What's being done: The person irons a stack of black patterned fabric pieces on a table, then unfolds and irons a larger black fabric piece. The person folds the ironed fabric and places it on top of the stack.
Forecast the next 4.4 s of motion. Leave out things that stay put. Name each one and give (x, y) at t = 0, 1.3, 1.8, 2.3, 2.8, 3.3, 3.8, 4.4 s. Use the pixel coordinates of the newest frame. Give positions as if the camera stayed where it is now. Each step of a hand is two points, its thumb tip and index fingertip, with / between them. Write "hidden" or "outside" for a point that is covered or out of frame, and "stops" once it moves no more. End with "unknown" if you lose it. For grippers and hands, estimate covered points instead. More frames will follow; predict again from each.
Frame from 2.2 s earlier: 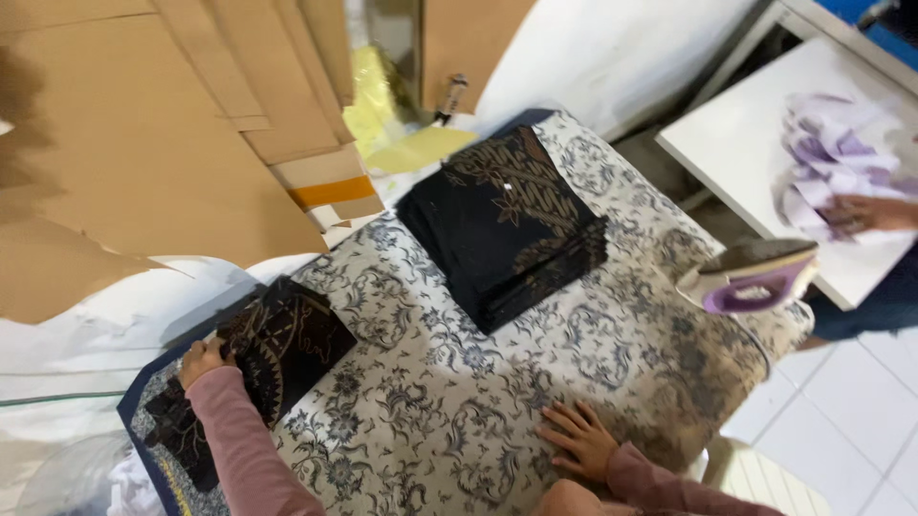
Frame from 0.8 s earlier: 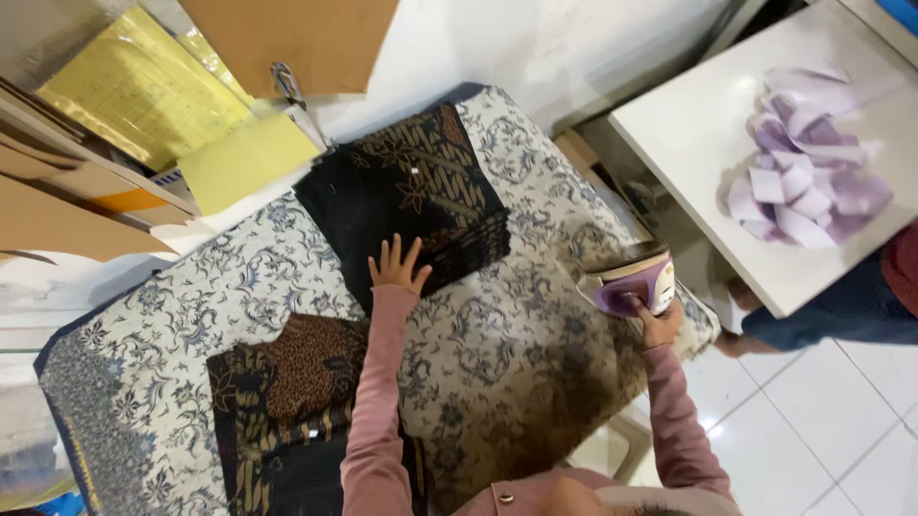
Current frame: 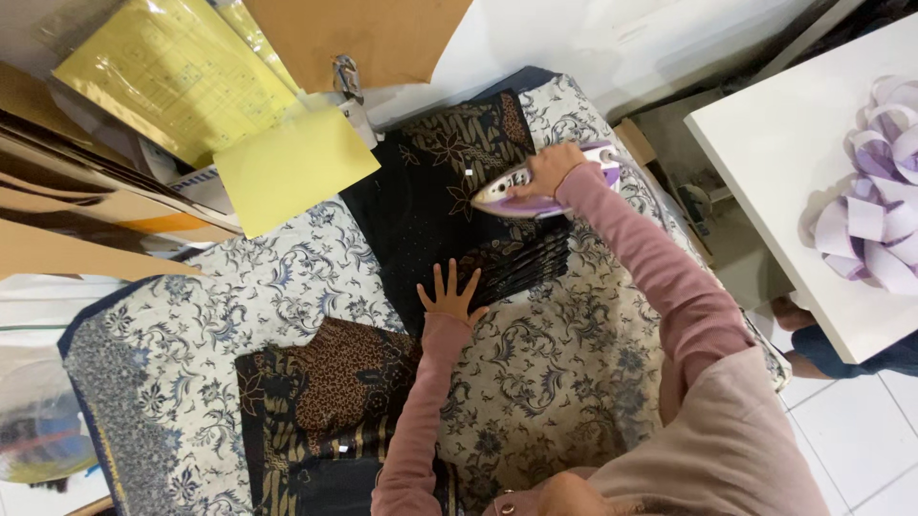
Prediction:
purple and white iron: (545, 183) (531, 173) (663, 309) (667, 329) (673, 325) stops
left hand: (489, 306)/(480, 268) (490, 305)/(479, 268) (446, 288)/(445, 273) (426, 287)/(423, 274) (412, 281)/(425, 266) (427, 308)/(428, 300) (403, 257)/(371, 245) (412, 241)/(379, 229)
right hand: (511, 200)/(553, 185) (499, 186)/(532, 167) (714, 313)/(688, 313) (705, 370)/(696, 354) (520, 289)/(515, 274) (506, 277)/(498, 266) (525, 281)/(512, 288) (501, 249)/(523, 251)

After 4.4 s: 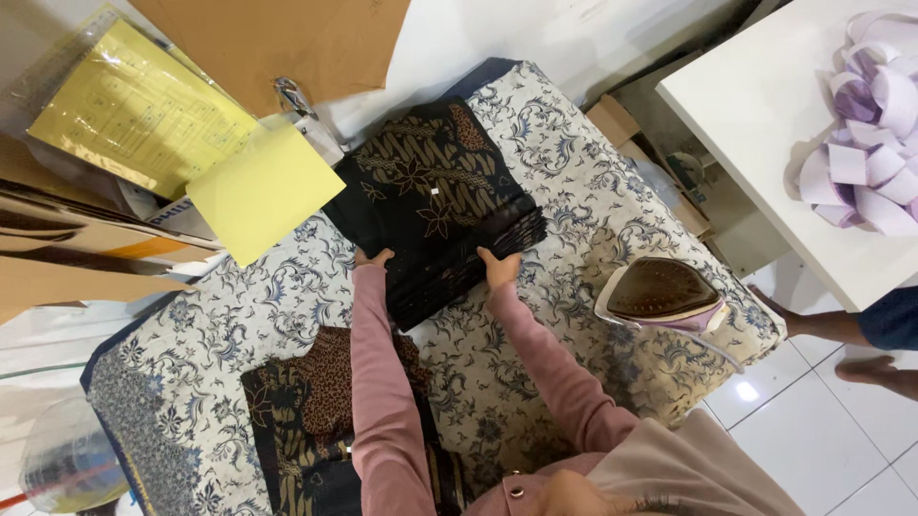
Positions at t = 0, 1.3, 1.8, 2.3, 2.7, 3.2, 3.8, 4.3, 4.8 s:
purple and white iron: (663, 297) (663, 297) (663, 297) (663, 297) (663, 297) (663, 297) (663, 297) (655, 321) (692, 330)
stack of folded black patterned fabric: (433, 211) (435, 195) (442, 193) (429, 192) (432, 181) (439, 191) (424, 209) stops
long black and gold patterned fabric piece: (336, 430) (336, 430) (336, 430) (336, 430) (336, 430) (336, 430) (350, 486) (352, 491) outside
left hand: (392, 251)/(360, 243) (416, 247)/(374, 214) (461, 273)/(444, 223) (437, 257)/(444, 223) (431, 249)/(427, 214) (452, 274)/(456, 239) (297, 420)/(266, 420) outside (358, 464)/(314, 442)
right hand: (481, 248)/(504, 247) (498, 231)/(513, 236) (503, 241)/(502, 243) (526, 206)/(505, 206) (548, 205)/(518, 203) (538, 194)/(559, 176) (547, 416)/(543, 409) (664, 325)/(686, 310) (689, 326)/(718, 306)

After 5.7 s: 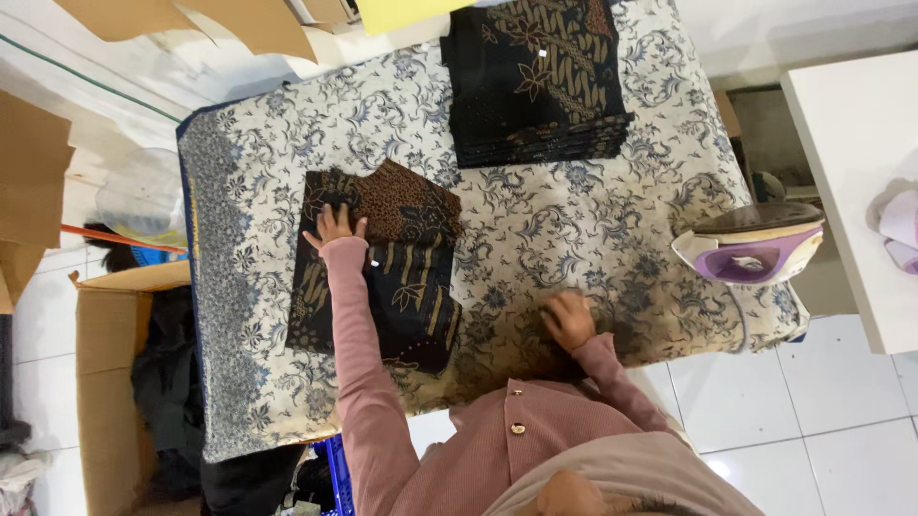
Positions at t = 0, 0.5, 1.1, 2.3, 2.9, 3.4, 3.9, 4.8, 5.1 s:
long black and gold patterned fabric piece: (379, 268) (383, 272) (366, 274) (497, 154) (453, 291) (455, 292) (451, 287) (453, 287) (453, 279)
left hand: (368, 220)/(340, 199) (360, 212)/(324, 200) (426, 254)/(420, 244) (268, 225)/(244, 216) (252, 370)/(247, 371) (298, 366)/(263, 375) (295, 351)/(266, 364) (394, 306)/(373, 292) (300, 297)/(270, 298)
right hand: (548, 312)/(548, 301) (538, 316)/(542, 303) (471, 277)/(470, 242) (770, 17)/outside (654, 258)/(637, 244) (619, 280)/(646, 269) (607, 251)/(617, 234) (569, 258)/(570, 239) (624, 271)/(641, 263)

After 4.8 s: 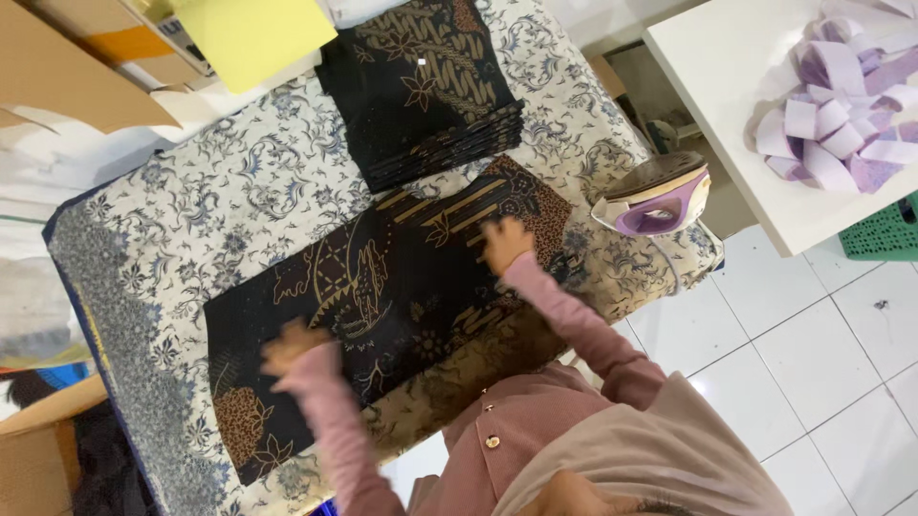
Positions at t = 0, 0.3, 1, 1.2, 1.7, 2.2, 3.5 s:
purple and white iron: (653, 198) (653, 198) (543, 243) (486, 272) (453, 221) (491, 286) (622, 202)
left hand: (331, 342)/(305, 335) (225, 364)/(192, 375) (235, 363)/(218, 380) (240, 376)/(228, 394) (234, 387)/(229, 403) (236, 388)/(228, 406) (277, 344)/(239, 338)
right hand: (493, 245)/(489, 226) (547, 244)/(559, 232) (555, 261)/(531, 241) (483, 277)/(492, 259) (455, 213)/(479, 200) (495, 283)/(518, 274) (623, 212)/(656, 205)

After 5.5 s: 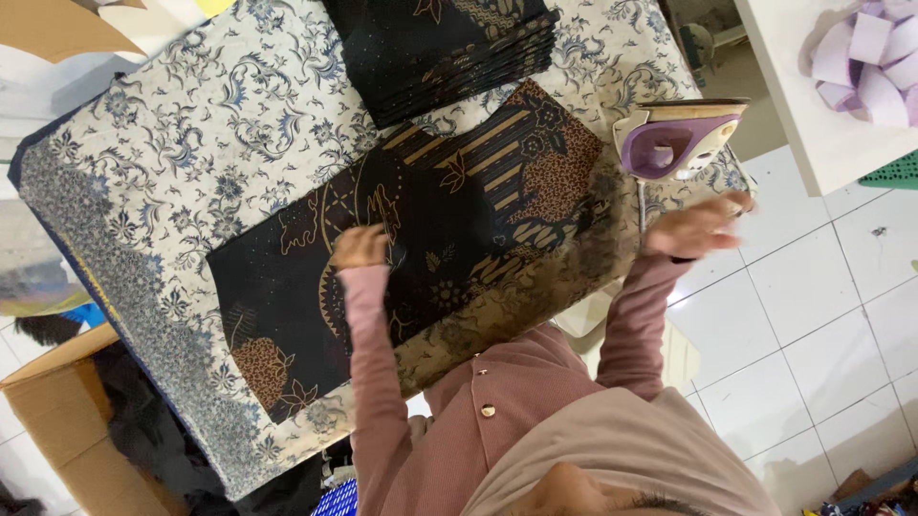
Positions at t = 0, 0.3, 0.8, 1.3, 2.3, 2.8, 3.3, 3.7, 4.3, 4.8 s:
left hand: (374, 243)/(376, 229) (435, 221)/(431, 212) (445, 229)/(445, 227) (437, 242)/(443, 233) (428, 256)/(414, 239) (354, 268)/(329, 250) (371, 246)/(329, 231) (233, 340)/(200, 322) (352, 251)/(341, 232) (267, 371)/(237, 388)
right hand: (553, 206)/(555, 192) (529, 228)/(533, 201) (526, 224)/(531, 197) (526, 224)/(530, 197) (526, 224)/(530, 197) (451, 256)/(441, 223) (417, 232)/(396, 209) (446, 197)/(434, 167) (442, 250)/(425, 219) (575, 211)/(603, 190)

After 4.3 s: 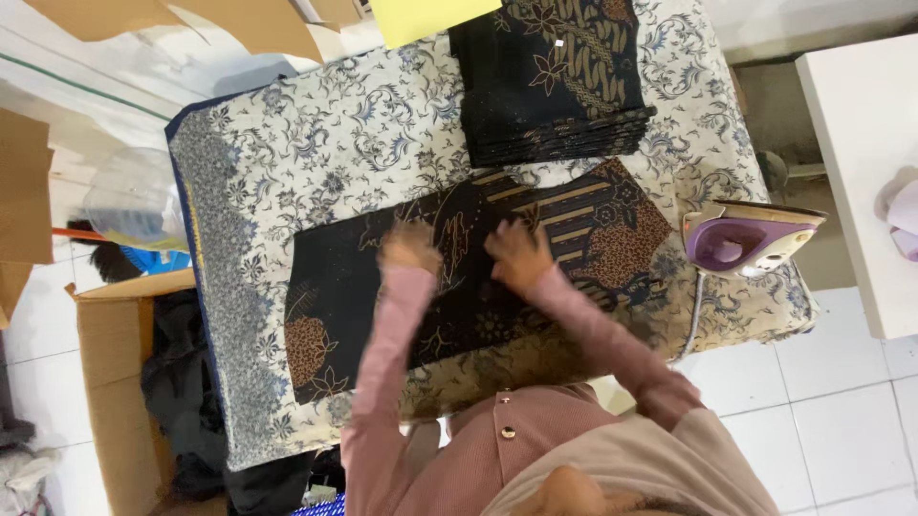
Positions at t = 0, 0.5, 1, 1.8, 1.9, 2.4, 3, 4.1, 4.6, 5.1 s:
left hand: (426, 249)/(421, 231) (308, 342)/(277, 350) (305, 343)/(286, 347) (310, 358)/(293, 357) (310, 359)/(292, 357) (308, 361)/(287, 357) (311, 368)/(287, 362) (495, 271)/(494, 243) (554, 274)/(564, 243) (610, 265)/(620, 250)
right hand: (499, 273)/(492, 242) (625, 274)/(655, 261) (625, 275)/(638, 262) (647, 300)/(650, 287) (646, 302)/(651, 288) (651, 316)/(653, 305) (652, 313)/(656, 298) (640, 257)/(642, 252) (682, 291)/(683, 294) (593, 313)/(600, 313)

